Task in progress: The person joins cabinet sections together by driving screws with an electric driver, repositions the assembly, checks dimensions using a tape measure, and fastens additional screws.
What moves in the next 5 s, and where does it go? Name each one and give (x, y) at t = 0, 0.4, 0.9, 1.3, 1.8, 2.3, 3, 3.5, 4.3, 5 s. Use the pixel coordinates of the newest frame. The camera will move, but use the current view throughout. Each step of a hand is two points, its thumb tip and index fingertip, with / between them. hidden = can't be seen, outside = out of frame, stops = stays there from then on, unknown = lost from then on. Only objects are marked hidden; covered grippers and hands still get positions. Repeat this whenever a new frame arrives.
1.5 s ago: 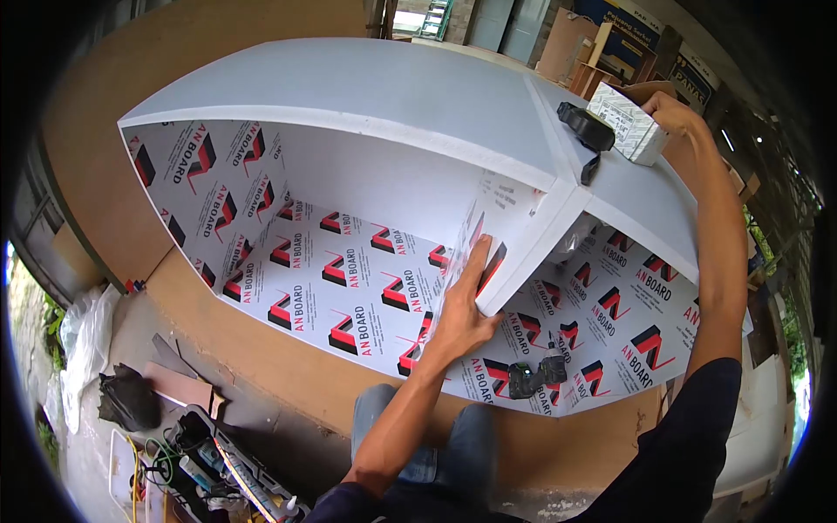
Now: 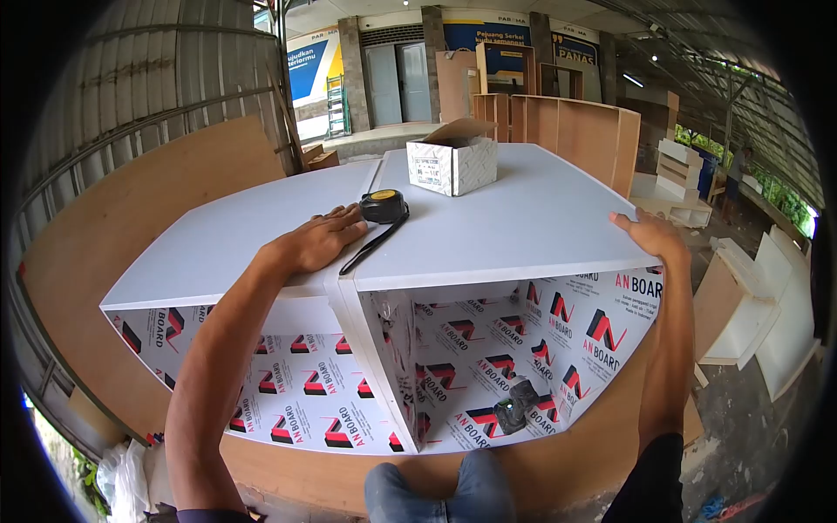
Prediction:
left hand: (366, 224)/(358, 211) (364, 224)/(352, 211) (347, 222)/(346, 213) (369, 233)/(361, 219) (354, 224)/(355, 203) (348, 181)/(352, 176) (385, 163)/(372, 168) (387, 165)/(373, 171) (377, 166)/(375, 176) (376, 168)/(375, 177)
right hand: (612, 219)/(638, 211) (614, 221)/(639, 219) (613, 218)/(629, 222) (619, 216)/(629, 224) (627, 219)/(640, 209) (615, 231)/(638, 219) (387, 159)/(397, 159) (388, 166)/(393, 168) stops

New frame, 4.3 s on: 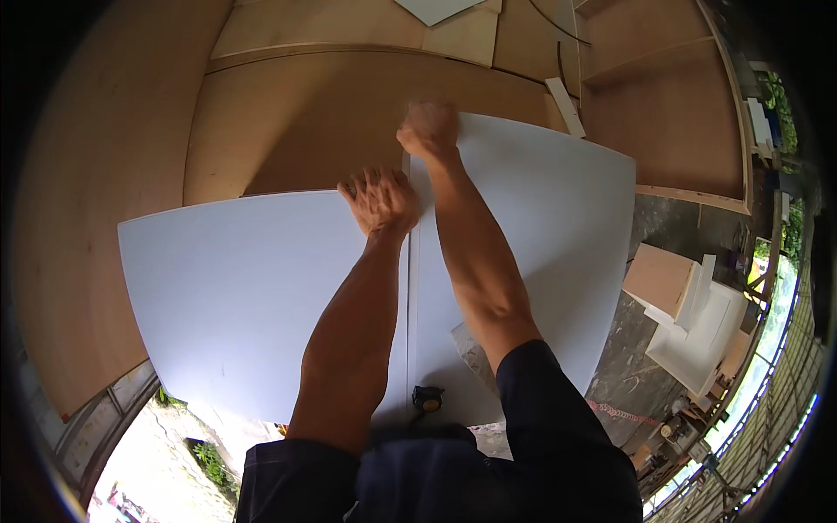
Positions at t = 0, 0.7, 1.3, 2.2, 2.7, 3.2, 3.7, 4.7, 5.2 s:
black and yellow tape measure: (428, 399) (428, 399) (428, 399) (428, 399) (428, 399) (426, 401) (431, 411) (426, 413) (513, 398)
left hand: (394, 178)/(388, 180) (393, 182)/(388, 183) (394, 182)/(390, 188) (429, 207)/(416, 171) (419, 339)/(409, 314) (440, 404)/(413, 387) (446, 407)/(416, 407) (444, 408)/(409, 412) (527, 393)/(495, 401)
right hand: (410, 128)/(415, 124) (407, 125)/(412, 125) (406, 128)/(414, 124) (531, 448)/(531, 441) (522, 437)/(526, 433) (545, 405)/(568, 390) (544, 405)/(567, 391) (551, 419)/(569, 405) (584, 385)/(593, 364)

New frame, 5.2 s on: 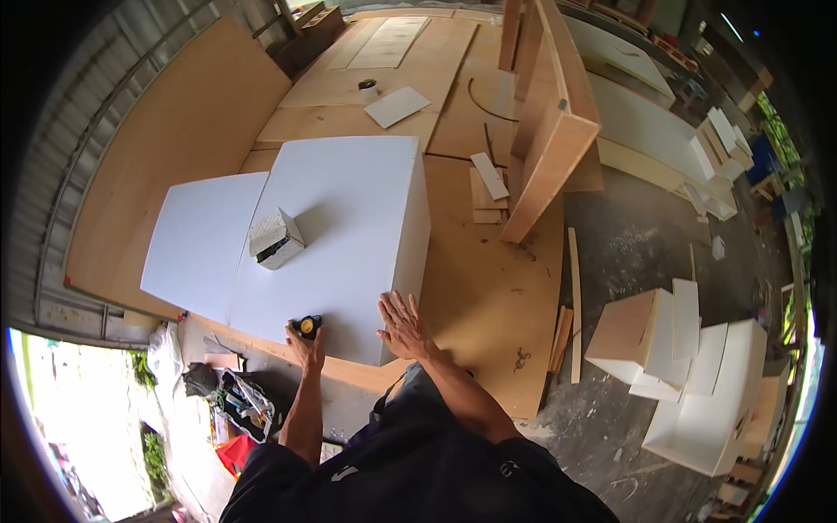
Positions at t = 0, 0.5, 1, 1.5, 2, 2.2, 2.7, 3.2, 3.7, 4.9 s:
black and yellow tape measure: (307, 327) (325, 315) (327, 302) (371, 173) (377, 162) (366, 163) (307, 177) (312, 184) (308, 182) (286, 161)
left hand: (322, 327)/(291, 322) (338, 308)/(307, 314) (335, 289)/(311, 310) (374, 163)/(355, 182) (377, 150)/(364, 170) (362, 149)/(355, 170) (299, 162)/(302, 184) (296, 171)/(309, 187) (300, 158)/(323, 163) (270, 158)/(273, 163)
right hand: (379, 332)/(382, 301) (401, 212)/(398, 189) (415, 140)/(420, 142) (470, 111)/(477, 117) (424, 93)/(427, 97) (401, 96)/(404, 100) (369, 83)/(372, 86) (320, 100)/(324, 102) (245, 128)/(248, 130) (254, 196)/(245, 207)

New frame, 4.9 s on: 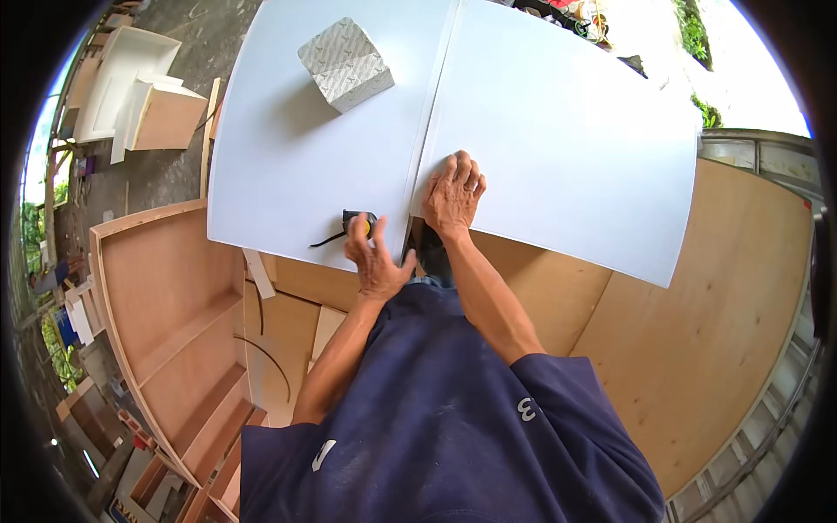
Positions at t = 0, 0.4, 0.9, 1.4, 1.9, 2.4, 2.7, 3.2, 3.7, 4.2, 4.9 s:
left hand: (407, 248)/(375, 217) (407, 244)/(406, 206) (407, 247)/(408, 210) (405, 238)/(406, 203) (406, 248)/(396, 209) (406, 247)/(402, 212) (406, 248)/(404, 215) (404, 270)/(396, 236) (379, 293)/(391, 269) (326, 322)/(319, 302) (290, 334)/(291, 327)
right hand: (437, 179)/(452, 157) (432, 178)/(452, 157) (427, 176)/(444, 155) (395, 164)/(417, 130) stops

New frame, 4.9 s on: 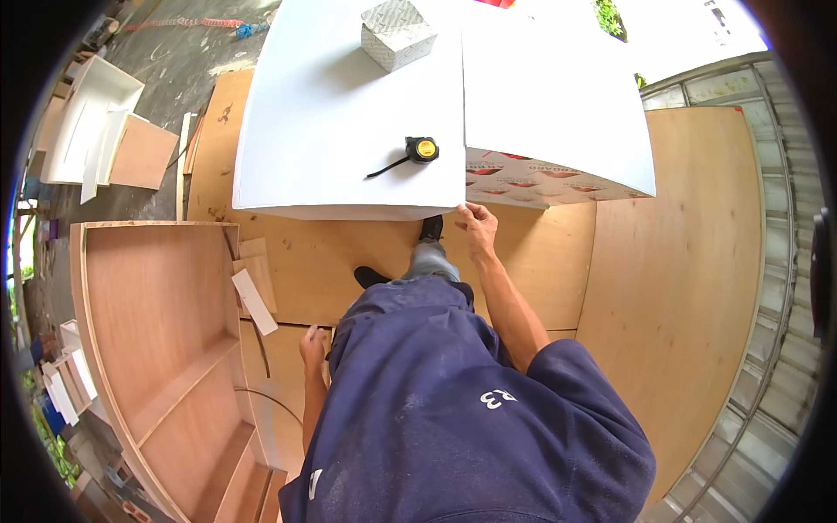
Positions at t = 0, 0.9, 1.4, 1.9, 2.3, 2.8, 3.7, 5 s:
black and yellow tape measure: (422, 149) (422, 149) (420, 148) (320, 134) (282, 132) (285, 134) (317, 136) (322, 51)
left hand: (324, 336)/(322, 331) (271, 315)/(273, 311) (225, 182)/(226, 179) (236, 197)/(241, 202) (232, 191)/(233, 158) (234, 166)/(255, 146) (266, 15)/(292, 2) (438, 20)/(463, 15)
right hand: (460, 205)/(460, 205) (464, 207)/(468, 205) (397, 151)/(430, 129) (303, 141)/(332, 119) (267, 136)/(290, 113) (270, 135)/(290, 114) (305, 116)/(325, 121) (327, 23)/(327, 35)

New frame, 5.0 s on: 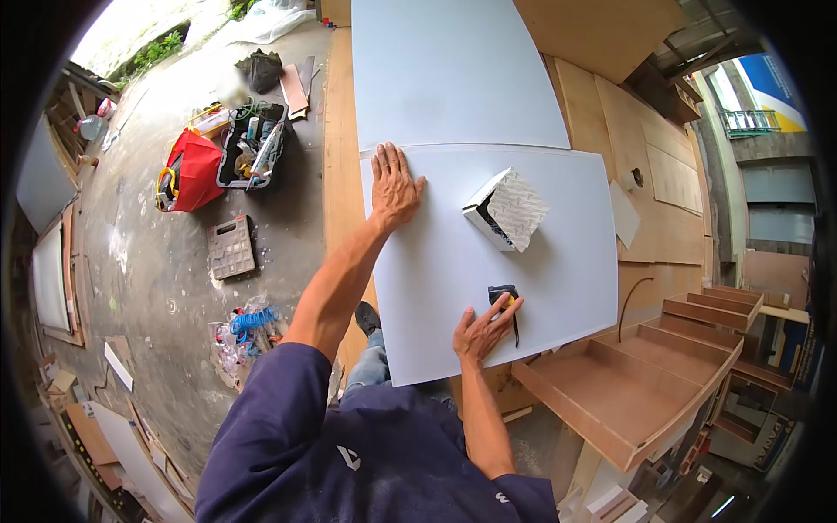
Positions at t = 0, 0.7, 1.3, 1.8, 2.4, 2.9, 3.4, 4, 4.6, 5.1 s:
left hand: (420, 177)/(398, 148) (407, 172)/(388, 143) (420, 175)/(401, 143) (405, 180)/(381, 151) (398, 177)/(366, 152) (398, 176)/(363, 150) (389, 172)/(355, 141) (381, 245)/(367, 224) (408, 382)/(401, 360) (410, 385)/(408, 367)
right hand: (473, 307)/(510, 296) (473, 306)/(510, 295) (474, 307)/(510, 295) (477, 309)/(512, 295) (476, 310)/(510, 295) (479, 313)/(513, 299) (519, 350)/(515, 356) (444, 366)/(432, 371) (410, 392)/(418, 391) (495, 335)/(502, 335)

